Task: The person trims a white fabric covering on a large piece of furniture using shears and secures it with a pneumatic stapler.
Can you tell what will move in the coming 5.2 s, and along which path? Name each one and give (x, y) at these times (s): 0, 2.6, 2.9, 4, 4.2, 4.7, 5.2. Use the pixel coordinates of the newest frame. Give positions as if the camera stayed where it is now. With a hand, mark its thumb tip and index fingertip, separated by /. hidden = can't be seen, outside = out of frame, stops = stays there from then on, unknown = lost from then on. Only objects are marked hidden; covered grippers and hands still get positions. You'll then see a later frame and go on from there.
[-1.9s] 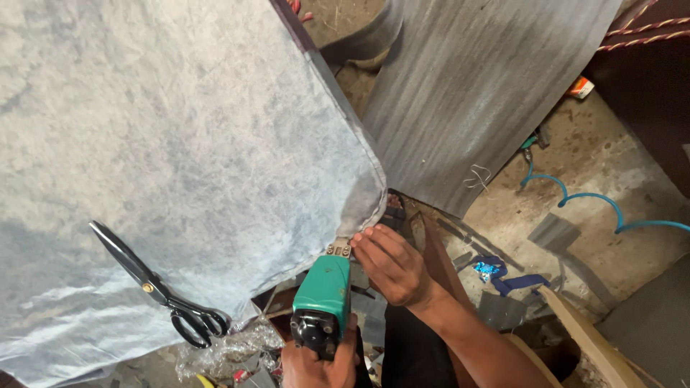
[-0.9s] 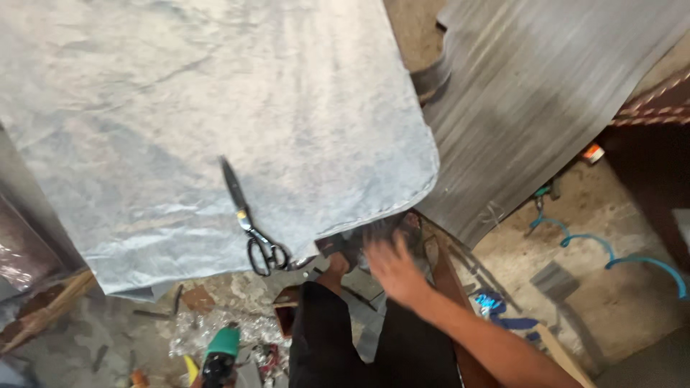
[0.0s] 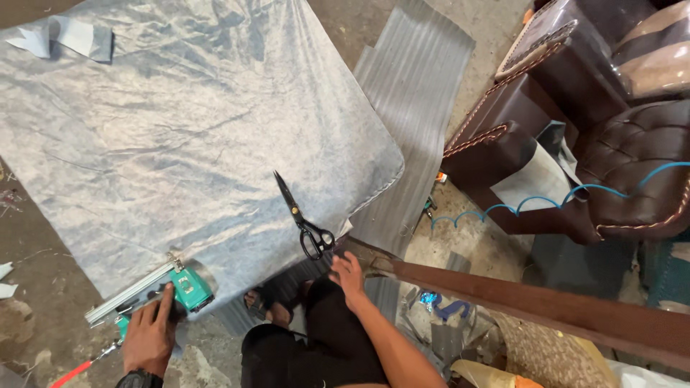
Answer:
teal pneumatic stapler: (162, 296) (196, 291) (150, 262) (154, 250) stops
white fabric covering: (205, 145) (205, 145) (205, 145) (223, 100) (234, 115) (229, 105) (220, 125)
right hand: (335, 258)/(343, 252) (101, 234)/(122, 244) (28, 141)/(50, 146) outside outside outside outside

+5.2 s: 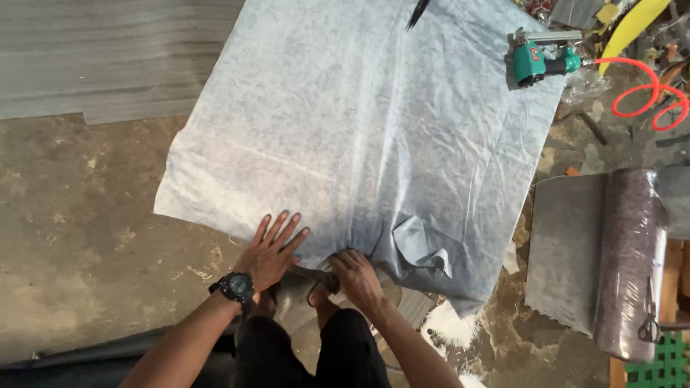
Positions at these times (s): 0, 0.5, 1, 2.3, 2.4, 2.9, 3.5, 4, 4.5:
white fabric covering: (372, 135) (369, 149) (348, 167) (340, 175) (337, 175) (332, 181) (327, 177) (329, 177) (335, 163)
left hand: (299, 263)/(307, 231) (286, 251)/(294, 236) (286, 247)/(302, 236) (295, 254)/(304, 243) (297, 253)/(304, 242) (296, 252)/(304, 242) (297, 252)/(300, 246) (292, 265)/(298, 254) (290, 270)/(300, 257)
right hand: (336, 274)/(330, 259) (321, 263)/(314, 247) (323, 261)/(316, 248) (332, 267)/(321, 251) (330, 264)/(319, 249) (323, 259)/(318, 251) (324, 258)/(319, 252) (323, 258)/(319, 255) (317, 267)/(318, 261)

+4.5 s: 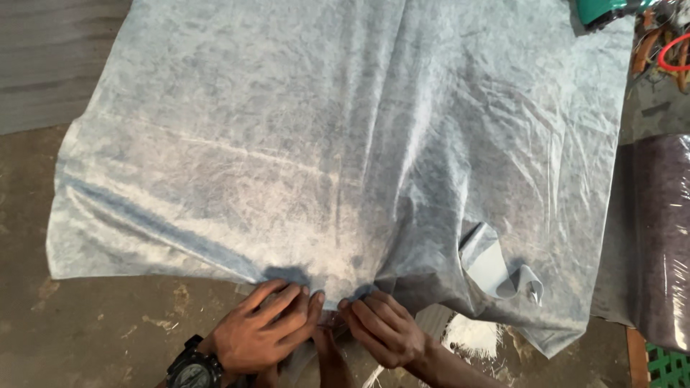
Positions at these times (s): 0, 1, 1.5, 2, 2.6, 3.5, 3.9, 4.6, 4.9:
teal pneumatic stapler: (609, 11) (609, 11) (609, 11) (649, 38) (362, 230) (348, 270) (344, 270) (353, 253) (453, 219)
white fabric covering: (345, 151) (373, 116) (377, 100) (381, 85) (416, 136) (404, 176) (400, 183) (405, 187) (403, 169)
left hand: (303, 329)/(316, 303) (293, 328)/(311, 301) (627, 79)/(631, 62) (631, 56)/(641, 35) (407, 250)/(363, 217) (377, 252)/(352, 248) (372, 254)/(347, 250) (386, 249)/(357, 231) (486, 227)/(466, 186)
right hand: (347, 317)/(348, 308) (339, 347)/(334, 329) unknown

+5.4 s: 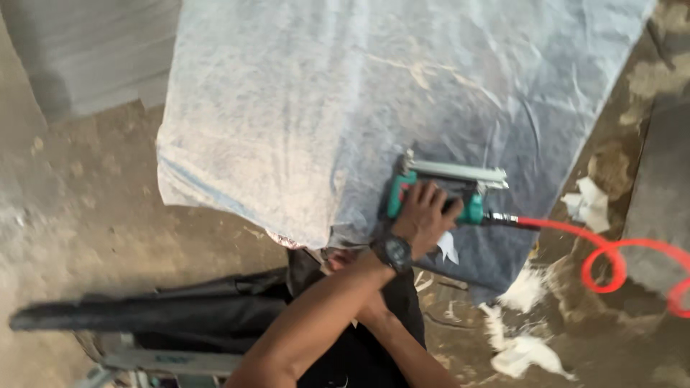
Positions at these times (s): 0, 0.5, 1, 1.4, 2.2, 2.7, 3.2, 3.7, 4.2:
black tailor's shears: outside outside outside outside outside (262, 49) (124, 193) (126, 211) (120, 133)
white fabric covering: (388, 113) (388, 113) (312, 87) (243, 100) (255, 6) (255, 6) (255, 6) (255, 6) (273, 77)
left hand: (451, 221)/(458, 196) (381, 252)/(392, 244) (215, 190)/(220, 194) (187, 195)/(193, 194) (183, 134)/(158, 119) (195, 106)/(163, 68) (106, 200)/(127, 196) (67, 223)/(95, 213) (63, 133)/(92, 128)
right hand: (331, 285)/(329, 264) (420, 251)/(422, 233) (268, 228)/(265, 215) (257, 222)/(251, 214) outside (283, 99)/(280, 88) (133, 210)/(152, 201) (135, 208)/(136, 199) (189, 190)/(202, 186)

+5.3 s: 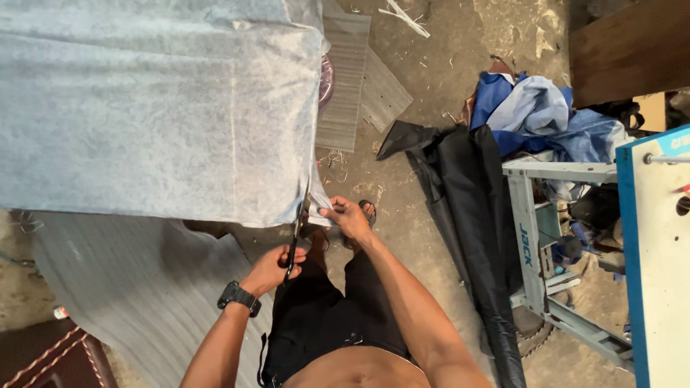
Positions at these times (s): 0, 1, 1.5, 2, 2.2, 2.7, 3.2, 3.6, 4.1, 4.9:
black tailor's shears: (295, 237) (306, 193) (270, 231) (290, 203) (292, 209) (296, 212) (295, 192) (303, 174) (309, 244) (391, 137)
white fabric covering: (162, 108) (203, 57) (201, 55) (173, 69) (163, 73) (164, 82) (163, 82) (154, 70) (136, 38) (171, 50)
left hand: (299, 271)/(302, 255) (333, 225)/(326, 213) (307, 245)/(296, 239) (320, 225)/(312, 211) (315, 232)/(310, 215) (314, 239)/(310, 224) (316, 219)/(309, 217) (323, 205)/(316, 203) (326, 271)/(311, 265) (426, 109)/(413, 124)
right hand: (322, 211)/(323, 207) (299, 154)/(300, 148) (313, 142)/(316, 144) (312, 151)/(319, 147) (313, 153)/(319, 149) (315, 152)/(321, 149) (319, 153)/(326, 150) (328, 149)/(335, 146) (340, 142)/(335, 102) (340, 158)/(341, 164)

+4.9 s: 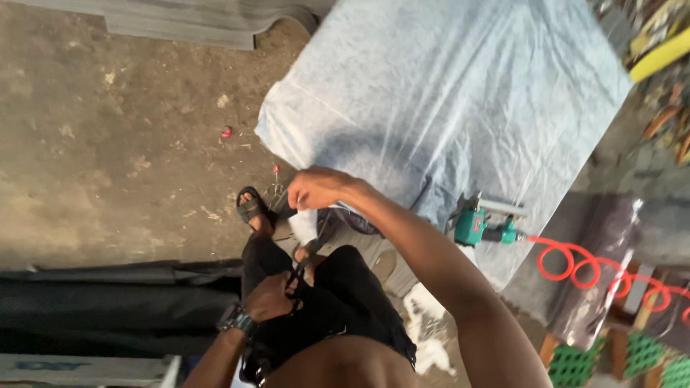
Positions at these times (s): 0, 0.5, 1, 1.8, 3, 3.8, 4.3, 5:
black tailor's shears: (302, 264) (335, 240) (344, 235) (344, 238) (292, 187) (301, 189) (301, 199) (300, 171)
white fabric covering: (442, 124) (430, 107) (425, 109) (424, 111) (398, 128) (406, 124) (396, 133) (410, 127)
left hand: (300, 301)/(290, 284) (333, 281)/(321, 270) (343, 270)/(334, 257) (335, 281)/(330, 266) (249, 179)/(259, 172) (265, 183)/(270, 185) (263, 198)/(269, 197) (263, 138)/(270, 136)
right hand: (300, 207)/(293, 204) (294, 215)/(290, 214) (297, 220)/(290, 221) (296, 206)/(297, 202) (328, 217)/(327, 218) (329, 219)/(325, 213) (327, 218)/(324, 216) (327, 221)/(329, 221)

